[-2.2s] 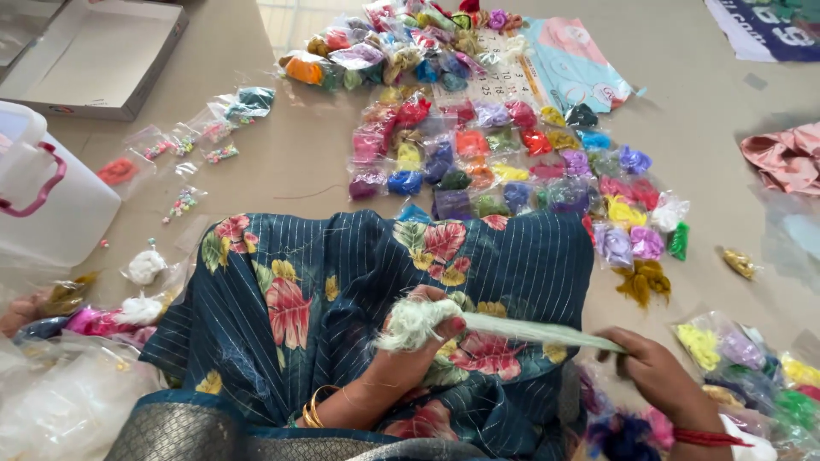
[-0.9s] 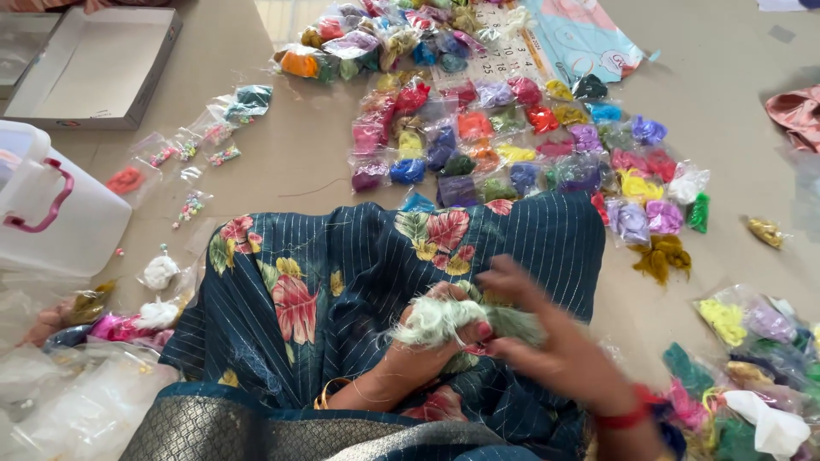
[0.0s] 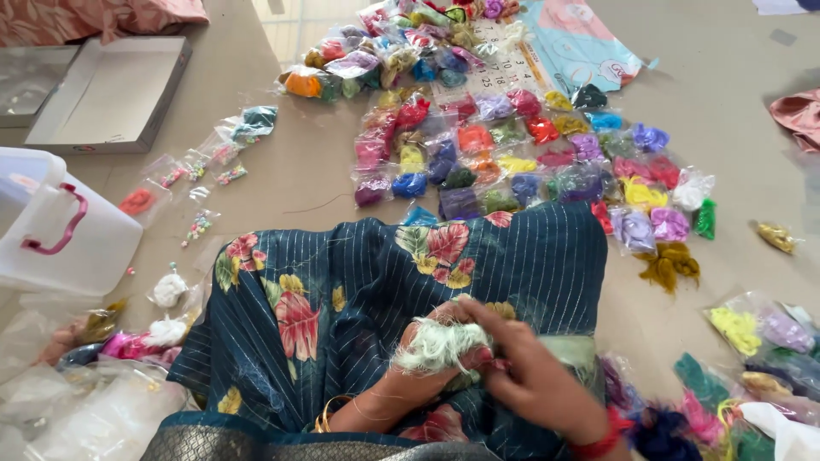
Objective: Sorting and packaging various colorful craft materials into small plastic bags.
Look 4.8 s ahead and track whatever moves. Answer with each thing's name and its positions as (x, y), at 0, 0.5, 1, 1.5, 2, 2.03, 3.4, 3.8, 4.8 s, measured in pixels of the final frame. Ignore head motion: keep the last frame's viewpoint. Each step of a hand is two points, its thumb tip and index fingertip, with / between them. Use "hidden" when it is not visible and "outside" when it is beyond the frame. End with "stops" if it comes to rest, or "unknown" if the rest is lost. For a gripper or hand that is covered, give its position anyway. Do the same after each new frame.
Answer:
pale green thread skein: (451, 344) (461, 341) (443, 338) (450, 337) (439, 324) (439, 325) (416, 324) (421, 338) (371, 276)
left hand: (486, 357)/(476, 325) (469, 351)/(461, 316) (466, 342)/(465, 317) (470, 343)/(463, 316) (447, 332)/(441, 306) (449, 337)/(443, 309) (302, 377)/(312, 354) (316, 324)/(301, 231) (383, 221)/(401, 218)
right hand: (494, 362)/(477, 295) (673, 387)/(653, 361) (535, 340)/(512, 300) (620, 328)/(606, 307) (588, 362)/(574, 363) (605, 366)/(593, 368) (541, 323)/(535, 324) (504, 347)/(487, 327) (389, 213)/(391, 205)

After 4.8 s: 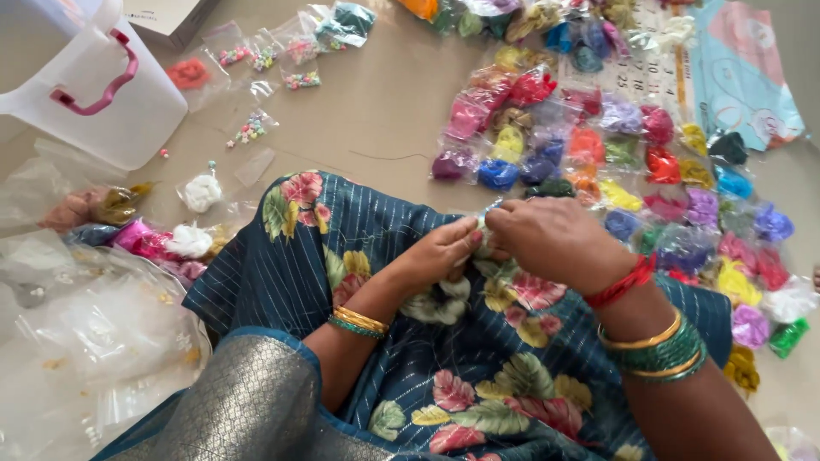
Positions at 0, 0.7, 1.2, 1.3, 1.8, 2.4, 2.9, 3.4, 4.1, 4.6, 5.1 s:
pale green thread skein: (446, 292) (444, 253) (436, 240) (436, 238) (439, 232) (434, 236) (432, 251) (432, 253) (432, 231) (432, 222) (435, 196)
left hand: (480, 231)/(498, 230) (458, 212)/(467, 222) (467, 206)/(472, 216) (465, 206)/(471, 215) (466, 206)/(470, 203) (458, 208)/(450, 185) (463, 207)/(465, 196) (458, 218)/(459, 213) (463, 198)/(462, 193) (458, 190)/(462, 194) (457, 183)/(450, 160)
right hand: (499, 236)/(505, 227) (490, 191)/(473, 190) (474, 213)/(470, 202) (472, 210)/(469, 204) (474, 206)/(477, 192) (464, 208)/(455, 183) (471, 202)/(473, 192) (469, 211)/(470, 201) (474, 214)/(476, 205) (482, 199)/(468, 186) (517, 176)/(514, 169)

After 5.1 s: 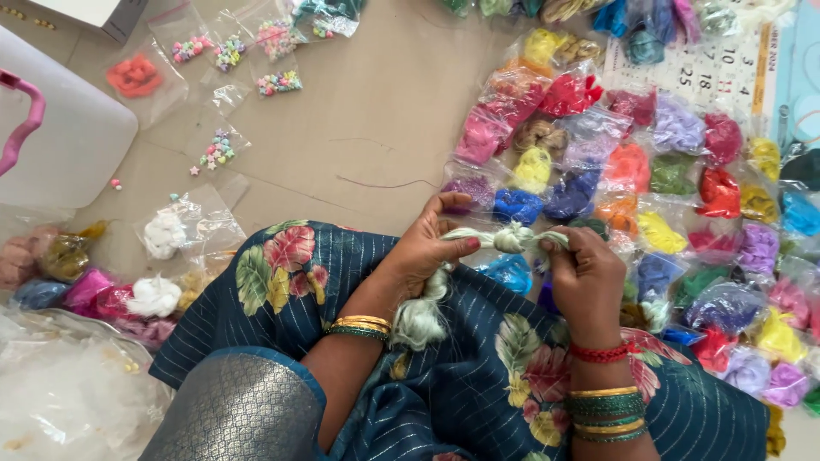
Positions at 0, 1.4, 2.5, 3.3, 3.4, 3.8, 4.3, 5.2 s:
pale green thread skein: (455, 256) (614, 295) (572, 284) (544, 285) (681, 345) outside hidden hidden
left hand: (482, 246)/(473, 205) (550, 301)/(542, 262) (527, 335)/(541, 331) (399, 251)/(400, 218) (335, 226)/(320, 190) (282, 195)/(266, 208) (331, 195)/(312, 211) (299, 251)/(290, 224)
right hand: (555, 240)/(553, 232) (662, 302)/(617, 244) (600, 303)/(612, 272) (558, 307)/(576, 268) (665, 370)/(685, 354) outside outside outside

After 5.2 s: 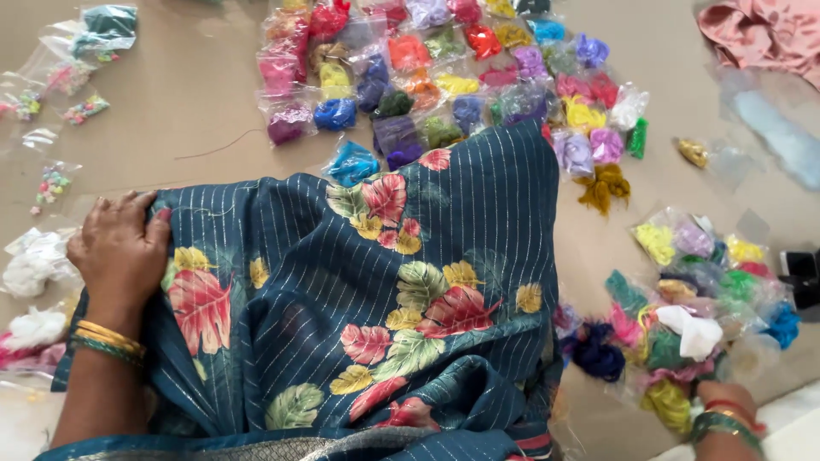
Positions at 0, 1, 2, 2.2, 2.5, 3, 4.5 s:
pale green thread skein: hidden (544, 326) (555, 317) (508, 289) (473, 287) (495, 297) (475, 302)
small clear plastic bag: hidden (511, 257) (474, 275) (403, 274) (380, 286) (412, 255) (424, 268)
left hand: (168, 214)/(154, 202) (519, 331)/(507, 260) (477, 309)/(484, 271) (481, 305)/(490, 271) (462, 292)/(475, 252) (468, 308)/(498, 277) (459, 310)/(487, 274)
right hand: (708, 380)/(725, 390) (544, 283)/(523, 262) (575, 291)/(562, 286) (523, 287)/(537, 274) (480, 324)/(477, 273) (493, 297)/(500, 264) (482, 324)/(475, 290)

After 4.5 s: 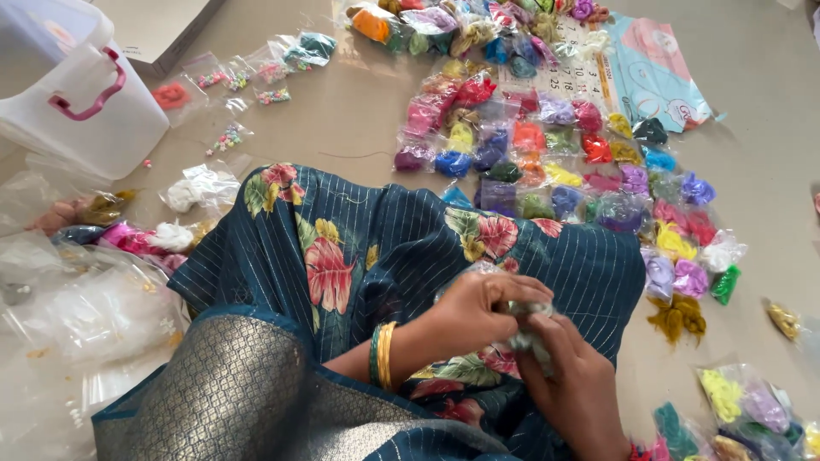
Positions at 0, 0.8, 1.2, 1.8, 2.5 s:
pale green thread skein: (528, 327) (527, 318) (526, 313) (506, 299) (408, 158)
small clear plastic bag: (493, 282) (492, 297) (547, 310) (528, 277) (407, 139)
left hand: (514, 326)/(550, 304) (521, 351)/(556, 341) (525, 333)/(555, 273) (525, 271)/(524, 255) (407, 133)/(406, 130)
right hand: (524, 352)/(531, 317) (523, 373)/(517, 359) (538, 363)/(537, 332) (536, 290)/(541, 276) (443, 150)/(439, 144)

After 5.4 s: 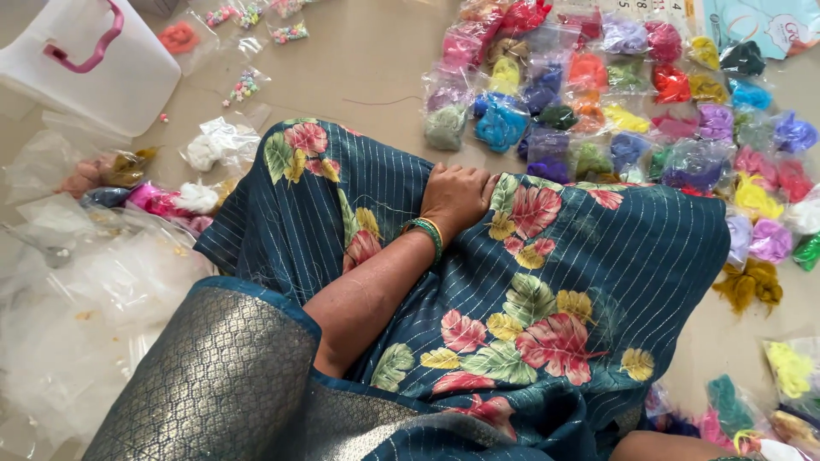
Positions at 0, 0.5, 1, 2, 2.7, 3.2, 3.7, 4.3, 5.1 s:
small clear zip bag: (231, 140) (231, 140) (231, 140) (231, 140) (231, 140) (240, 139) (213, 102) (471, 273) (505, 334)
left hand: (494, 178)/(482, 186) (496, 179)/(484, 186) (493, 184)/(483, 184) (286, 134)/(283, 127) (223, 150)/(224, 158) (248, 148)/(242, 164) (218, 109)/(212, 113) (452, 244)/(474, 252) (495, 342)/(526, 289)

